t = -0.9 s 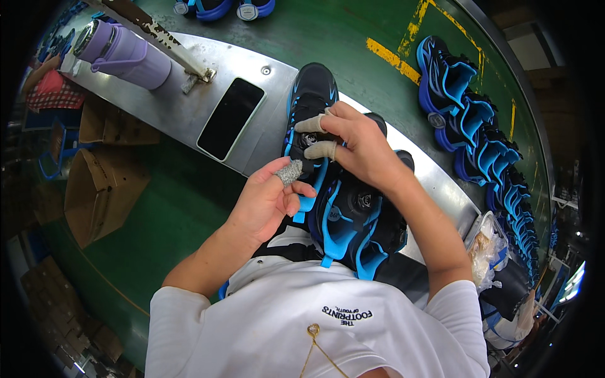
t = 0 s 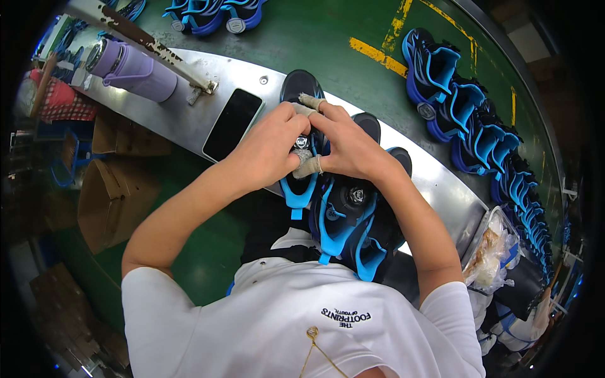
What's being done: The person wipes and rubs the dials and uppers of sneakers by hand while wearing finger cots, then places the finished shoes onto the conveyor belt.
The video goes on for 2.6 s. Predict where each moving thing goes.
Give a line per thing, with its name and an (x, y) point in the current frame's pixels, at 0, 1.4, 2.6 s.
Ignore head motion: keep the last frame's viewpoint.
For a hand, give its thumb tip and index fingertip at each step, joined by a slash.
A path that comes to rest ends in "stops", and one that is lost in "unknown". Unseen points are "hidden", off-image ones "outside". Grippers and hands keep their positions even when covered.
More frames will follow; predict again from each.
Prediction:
black and blue sneaker with dial: (301, 140) (315, 144) outside
left hand: (290, 154)/(299, 132) (303, 186)/(318, 166) (290, 35)/(299, 19)
right hand: (301, 173)/(295, 113) (321, 161)/(311, 138) (435, 209)/(432, 197)

